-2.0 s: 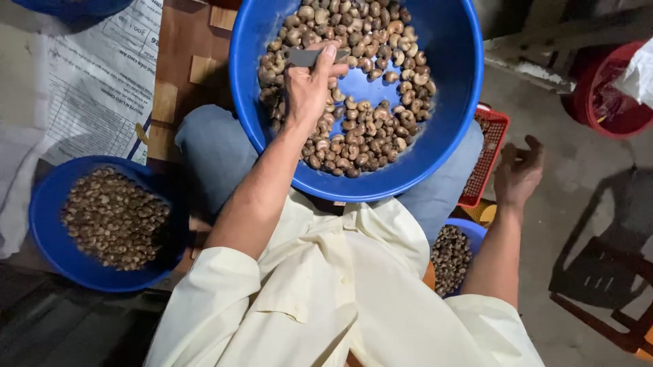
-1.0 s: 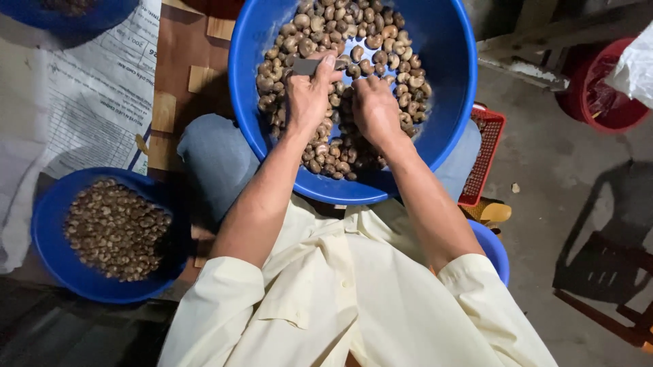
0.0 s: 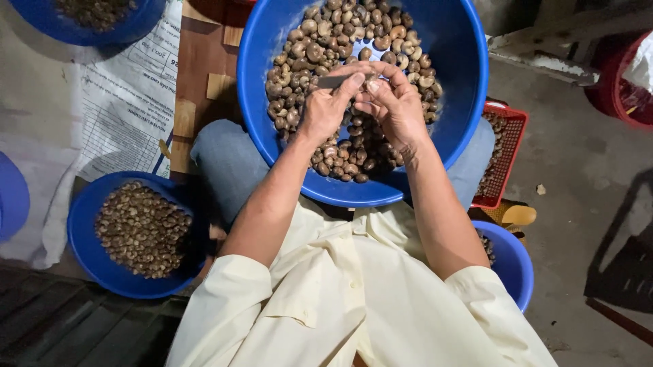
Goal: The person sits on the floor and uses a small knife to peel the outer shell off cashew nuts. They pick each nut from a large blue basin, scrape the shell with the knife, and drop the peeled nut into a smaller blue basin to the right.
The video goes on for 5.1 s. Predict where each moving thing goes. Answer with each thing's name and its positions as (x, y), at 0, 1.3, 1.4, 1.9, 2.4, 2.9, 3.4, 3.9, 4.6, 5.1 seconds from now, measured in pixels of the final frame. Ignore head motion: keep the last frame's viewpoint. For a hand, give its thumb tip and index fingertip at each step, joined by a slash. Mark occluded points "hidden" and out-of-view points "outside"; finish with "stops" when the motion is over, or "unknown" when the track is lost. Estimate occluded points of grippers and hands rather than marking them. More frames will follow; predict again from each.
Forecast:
small flat metal knife: (341, 82) (339, 79) (339, 79) (339, 82) (341, 85) (344, 85) (343, 86) (331, 72) (336, 82) (314, 73)
brown cashew nut: (371, 80) (368, 79) (368, 79) (368, 79) (373, 81) (375, 79) (378, 77) (521, 105) hidden hidden
left hand: (358, 81)/(369, 71) (356, 79)/(363, 69) (355, 77)/(363, 68) (357, 79)/(364, 65) (360, 82)/(367, 67) (364, 87)/(371, 64) (363, 85)/(368, 66) (349, 67)/(354, 58) (354, 78)/(359, 68) (327, 67)/(347, 71)
right hand: (372, 86)/(372, 65) (358, 91)/(372, 70) (358, 92)/(371, 69) (371, 85)/(365, 74) (374, 85)/(370, 70) (384, 82)/(374, 72) (382, 80)/(375, 65) (514, 112)/(530, 97) (366, 242)/(365, 292) (201, 339)/(142, 352)

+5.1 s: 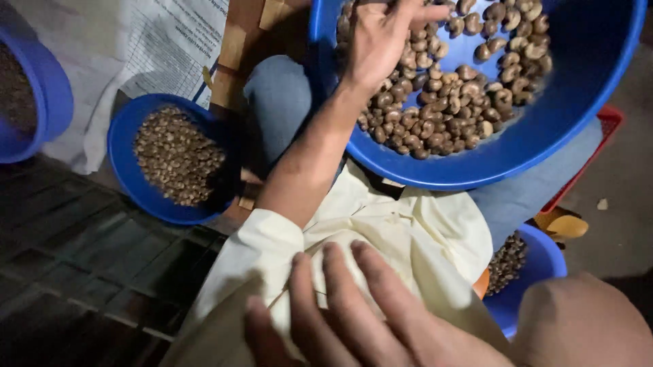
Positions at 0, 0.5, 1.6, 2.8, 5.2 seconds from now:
small flat metal knife: outside outside (423, 27) (413, 21) (421, 20)
brown cashew nut: hidden hidden (462, 28) (447, 28) hidden
left hand: outside/(431, 3) outside (452, 29)/(468, 16) (447, 16)/(458, 9) (442, 22)/(448, 21)
right hand: (221, 298)/(157, 307) (458, 14)/outside (470, 29)/(467, 13) (438, 41)/(456, 15) unknown

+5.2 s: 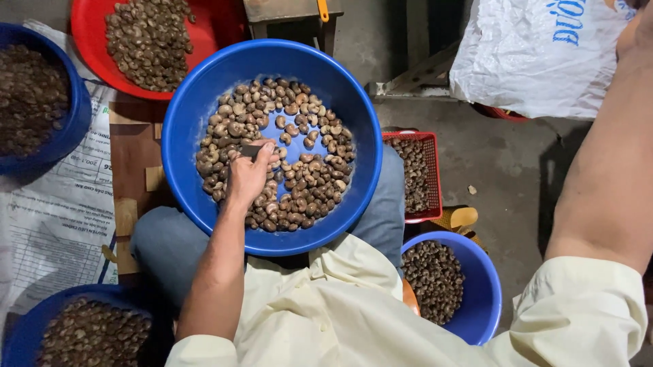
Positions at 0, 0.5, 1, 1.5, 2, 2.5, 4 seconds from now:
small flat metal knife: (257, 151) (258, 155) (257, 153) (227, 149) (234, 149) (242, 152) (240, 151)
left hand: (270, 148)/(276, 145) (269, 151)/(275, 147) (269, 149)/(275, 147) (236, 136)/(244, 129) (243, 140)/(250, 134) (254, 143)/(258, 139) (255, 143)/(260, 139)

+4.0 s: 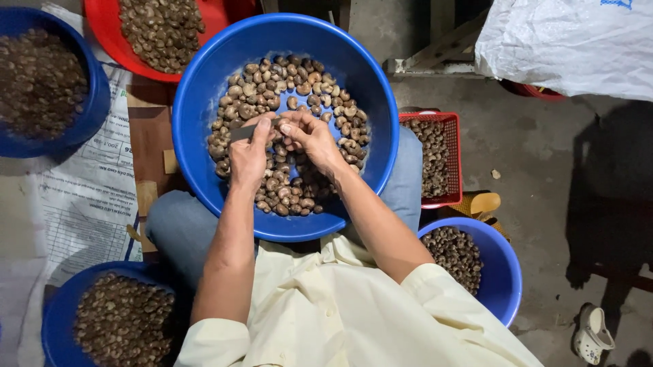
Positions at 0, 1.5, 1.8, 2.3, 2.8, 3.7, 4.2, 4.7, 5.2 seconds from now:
brown cashew nut: (279, 123) (277, 124) (283, 123) (286, 122) (283, 122) (284, 123) (286, 123) (418, 114) hidden
left hand: (265, 123)/(271, 118) (265, 122)/(272, 116) (265, 122)/(270, 114) (279, 126)/(282, 117) (271, 122)/(276, 113) (272, 124)/(277, 114) (272, 124)/(278, 117) (255, 118)/(260, 110) (251, 119)/(258, 112)
right hand: (284, 127)/(284, 115) (287, 127)/(284, 125) (291, 120)/(283, 126) (292, 123)/(287, 121) (288, 123)/(285, 120) (288, 126)/(289, 121) (292, 124)/(292, 119) (423, 122)/(428, 111) (410, 134)/(406, 124)

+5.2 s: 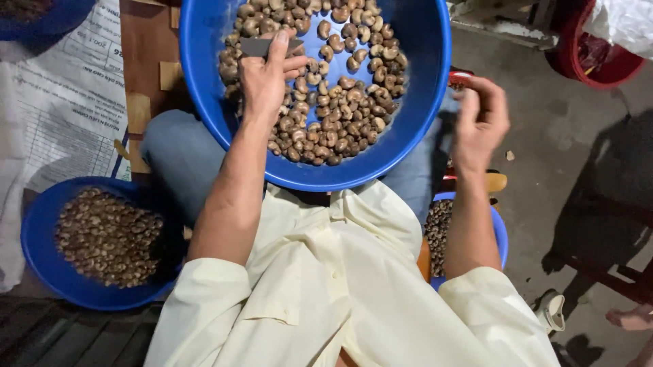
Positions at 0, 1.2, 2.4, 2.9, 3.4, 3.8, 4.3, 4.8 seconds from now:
small flat metal knife: (268, 47) (288, 55) (283, 54) stops
left hand: (283, 39)/(291, 32) (310, 48)/(319, 40) (304, 46)/(313, 37) (303, 46)/(312, 39) (299, 45)/(306, 38) (303, 48)/(311, 42) (297, 46)/(304, 43) (298, 45)/(305, 43)
right hand: (468, 95)/(469, 82) (322, 54)/(320, 34) (321, 55)/(322, 44) (315, 58)/(321, 44) (316, 60)/(324, 46) (315, 62)/(321, 47) (313, 65)/(319, 49) (311, 67)/(318, 53)

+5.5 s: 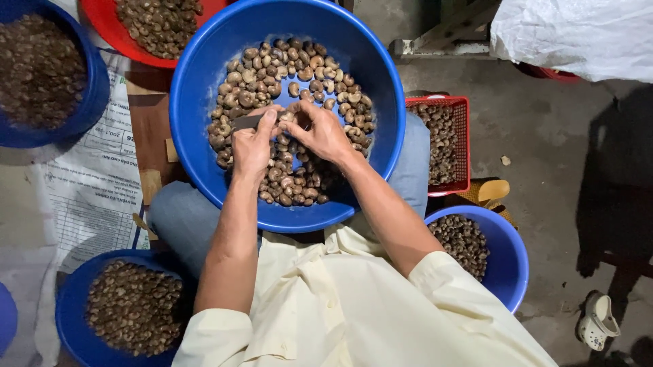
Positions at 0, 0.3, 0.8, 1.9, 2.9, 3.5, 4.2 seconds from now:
small flat metal knife: (256, 121) (261, 121) (255, 120) (254, 117) (235, 118) (251, 116) (253, 121)
pale brown cashew nut: (287, 117) (287, 118) (293, 114) (427, 101) hidden hidden hidden
left hand: (272, 112)/(278, 108) (274, 116)/(279, 112) (268, 112)/(275, 105) (268, 107)/(274, 101) (248, 105)/(257, 97) (263, 109)/(270, 102) (268, 111)/(274, 105)
right hand: (287, 124)/(291, 113) (287, 124)/(293, 115) (295, 114)/(289, 112) (438, 107)/(437, 96) (293, 138)/(287, 126) (281, 157)/(281, 128) (289, 112)/(284, 103)

